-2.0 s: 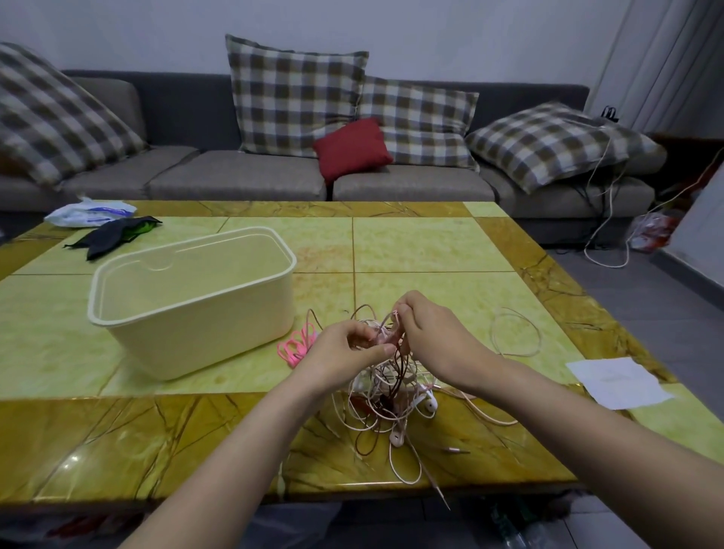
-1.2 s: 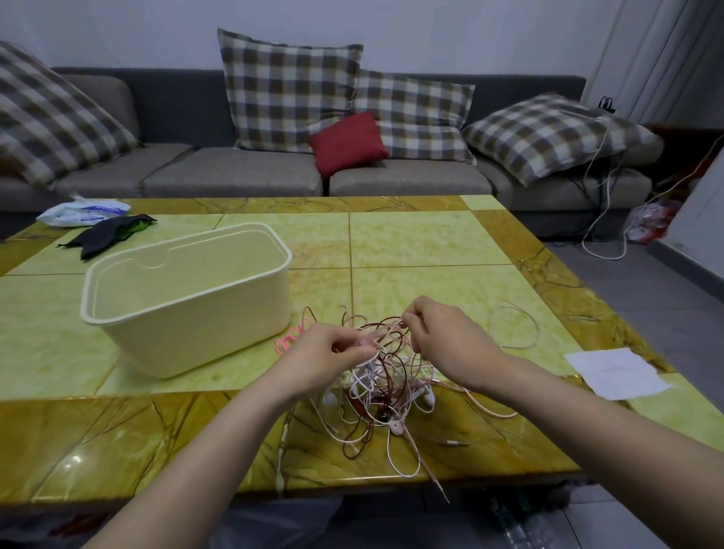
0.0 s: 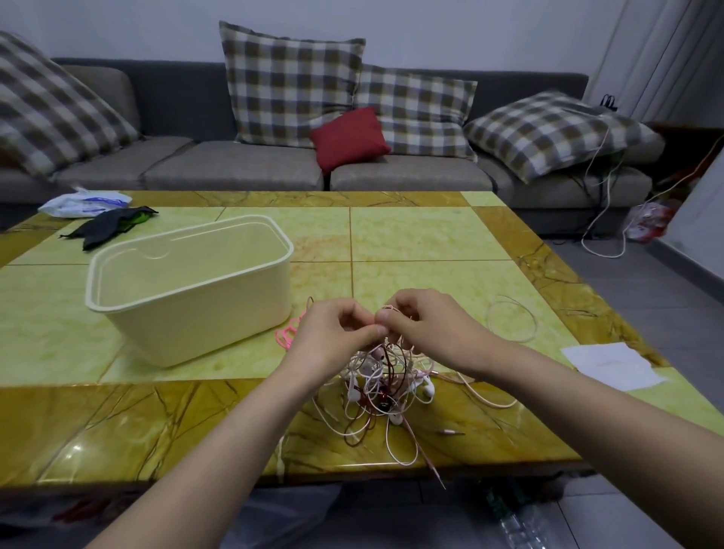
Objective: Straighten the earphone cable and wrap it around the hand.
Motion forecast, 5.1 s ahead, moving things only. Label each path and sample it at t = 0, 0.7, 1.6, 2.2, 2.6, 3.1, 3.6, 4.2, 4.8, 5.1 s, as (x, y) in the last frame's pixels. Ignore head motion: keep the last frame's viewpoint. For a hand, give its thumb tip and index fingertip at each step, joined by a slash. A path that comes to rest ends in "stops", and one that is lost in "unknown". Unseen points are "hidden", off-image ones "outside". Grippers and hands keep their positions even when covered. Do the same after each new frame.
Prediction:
pale pink earphone cable: (464, 383) (466, 386) (469, 391) (467, 391) (470, 393) (471, 394) (464, 391) (490, 339) stops
left hand: (383, 330)/(379, 331) (369, 329)/(378, 346) (360, 334)/(366, 306) (346, 305)/(344, 298) (375, 325)/(386, 318) (380, 323)/(380, 329) (377, 304)/(381, 318) (368, 302)/(372, 320) (362, 301)/(373, 320) (359, 307)/(375, 323)
right hand: (373, 308)/(378, 327) (381, 300)/(391, 313) (383, 313)/(388, 325) (379, 321)/(384, 336) (384, 327)/(380, 339) (372, 325)/(375, 340) (383, 313)/(383, 327) (372, 313)/(367, 330) (369, 320)/(367, 323) (369, 345)/(359, 349)

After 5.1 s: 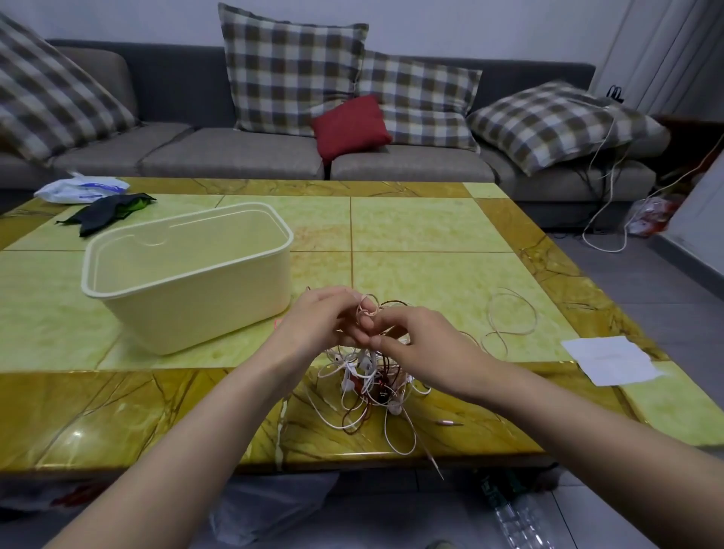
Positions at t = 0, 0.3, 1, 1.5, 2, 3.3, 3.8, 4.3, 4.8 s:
left hand: (359, 296)/(376, 313) (364, 296)/(376, 305) (365, 303)/(368, 320) (365, 300)/(369, 318) (357, 293)/(360, 309) (356, 286)/(372, 293) (357, 285)/(371, 285) (353, 292)/(372, 294) (361, 298)/(377, 293)
right hand: (369, 335)/(359, 339) (379, 314)/(372, 317) (366, 329)/(364, 309) (363, 337)/(362, 325) (369, 319)/(379, 295) (359, 330)/(371, 323) (357, 307)/(354, 342) (375, 294)/(371, 316) (364, 312)/(365, 322)

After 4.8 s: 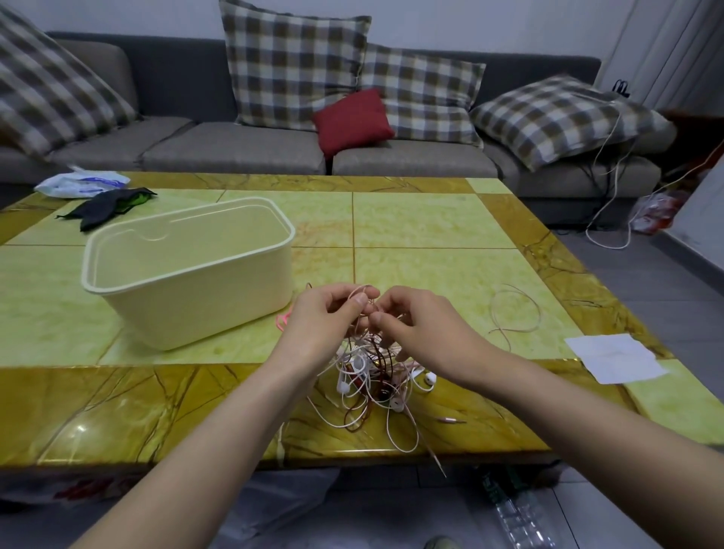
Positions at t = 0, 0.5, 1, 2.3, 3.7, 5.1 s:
tangled bundle of earphone cables: (376, 374) (375, 372) (376, 370) (372, 362) (378, 340) (367, 319)
pale pink earphone cable: (498, 329) (495, 329) (459, 372) (418, 315) (482, 254) (462, 259)
left hand: (363, 295)/(380, 289) (358, 300)/(384, 296) (368, 314)/(397, 301) (350, 256)/(356, 281) (391, 272)/(389, 268) (416, 240)/(414, 273)
right hand: (366, 309)/(367, 318) (380, 312)/(381, 291) (372, 286)/(374, 281) (391, 268)/(385, 293) (490, 222)/(480, 248) (431, 257)/(443, 196)

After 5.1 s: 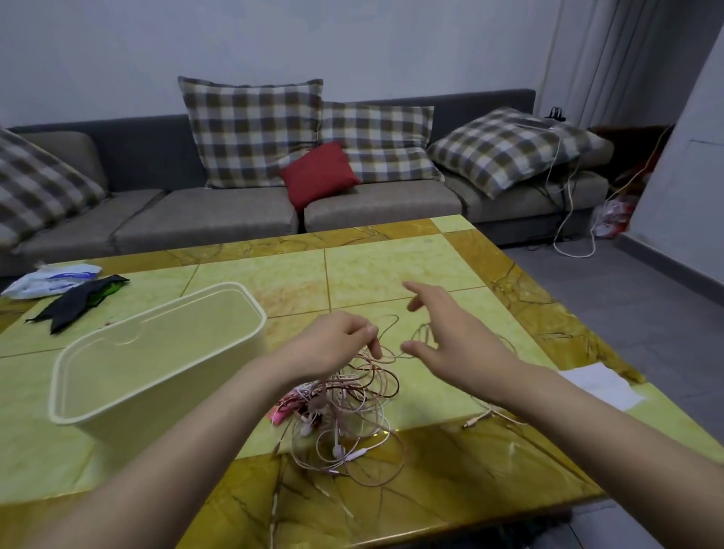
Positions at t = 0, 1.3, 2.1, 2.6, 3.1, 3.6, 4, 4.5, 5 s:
tangled bundle of earphone cables: (343, 405) (348, 422) (344, 442) (345, 435) (339, 430) (352, 435) (352, 435) (348, 438) (348, 440)
pale pink earphone cable: (424, 334) (471, 381) (466, 385) (467, 386) (405, 376) (449, 357) (447, 354) (448, 356) (494, 313)
left hand: (378, 320)/(381, 353) (347, 347)/(352, 349) (348, 362)/(354, 367) (348, 360)/(351, 367) (323, 310)/(327, 318) (421, 331)/(428, 309) (418, 353)/(431, 364) (431, 375)/(412, 420) (396, 374)/(390, 405)
right hand: (394, 337)/(397, 275) (346, 369)/(352, 382) (344, 388)/(369, 405) (356, 378)/(360, 372) (388, 400)/(403, 333) (437, 356)/(430, 351) (438, 359)/(437, 356) (451, 341)/(449, 357) (508, 295)/(501, 312)

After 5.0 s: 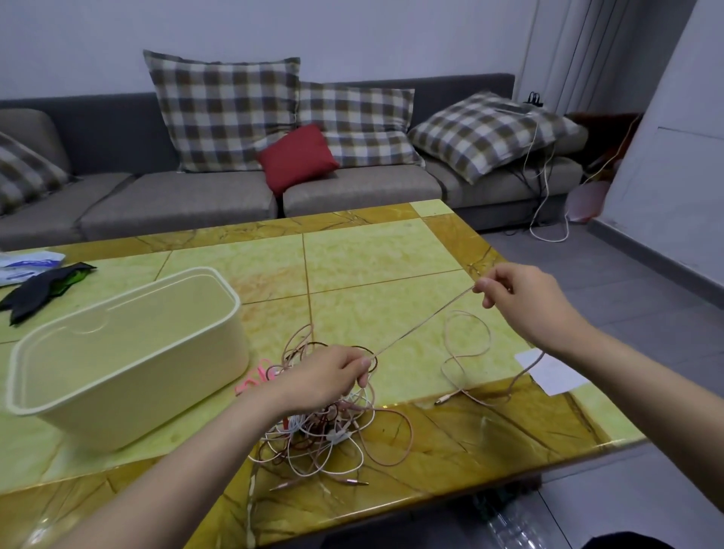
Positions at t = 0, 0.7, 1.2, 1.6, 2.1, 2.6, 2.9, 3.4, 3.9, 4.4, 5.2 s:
tangled bundle of earphone cables: (325, 420) (329, 423) (330, 421) (339, 424) (345, 432) (363, 442) (363, 399) (367, 397) (364, 391) (363, 403) (358, 416)
pale pink earphone cable: (466, 292) (391, 336) (412, 310) (429, 341) (462, 464) (465, 471) (466, 462) (463, 453) (462, 457) (467, 463) (459, 468)
left hand: (371, 354)/(365, 384) (388, 339)/(379, 353) (366, 358)/(372, 370) (371, 354)/(376, 375) (371, 374)/(371, 363) (380, 411)/(364, 410) (364, 407)/(361, 345) (369, 381)/(367, 360) (390, 396)/(363, 378) (384, 405)/(363, 381) (381, 382)/(363, 371)
right hand: (480, 274)/(473, 292) (386, 321)/(389, 340) (417, 288)/(419, 314) (442, 332)/(436, 348) (361, 363)/(359, 361) (375, 401)/(381, 407) (373, 355)/(375, 366) (379, 352)/(378, 365) (383, 346)/(374, 358) (368, 382)/(381, 388) (373, 382)/(376, 388)

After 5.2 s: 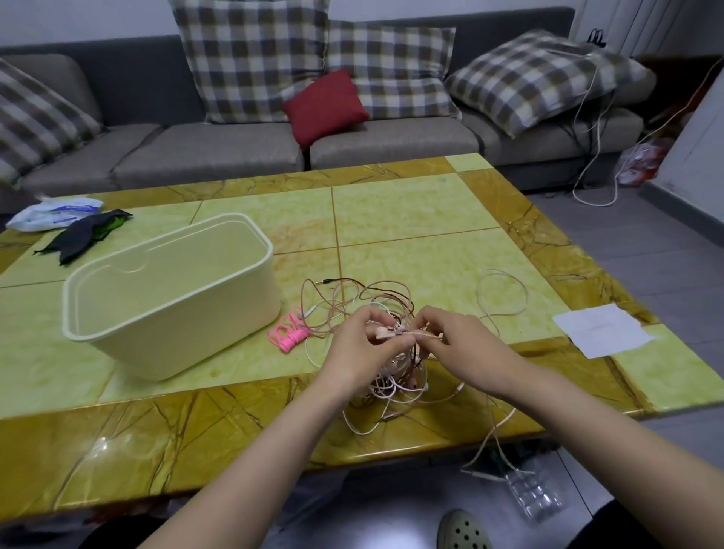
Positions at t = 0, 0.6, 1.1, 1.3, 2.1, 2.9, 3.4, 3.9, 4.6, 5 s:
tangled bundle of earphone cables: (393, 362) (382, 360) (383, 370) (378, 357) (370, 356) stops
pale pink earphone cable: (493, 419) (450, 313) (448, 318) (448, 295) (418, 217) (443, 223) (404, 169) (443, 147) (393, 220) (414, 158)
left hand: (416, 332)/(398, 321) (367, 325)/(373, 320) (417, 323)/(425, 321) (378, 300)/(384, 299) (399, 195)/(418, 220) (294, 223)/(316, 244) (408, 151)/(419, 189) (353, 137)/(360, 172) (392, 153)/(390, 190) (355, 233)/(365, 258)
right hand: (407, 332)/(410, 338) (434, 306)/(428, 333) (428, 324)/(439, 338) (449, 289)/(458, 311) (410, 211)/(429, 229) (445, 215)/(449, 233) (400, 162)/(388, 169) (470, 146)/(467, 164) (366, 151)/(358, 155) (434, 123)/(420, 153)

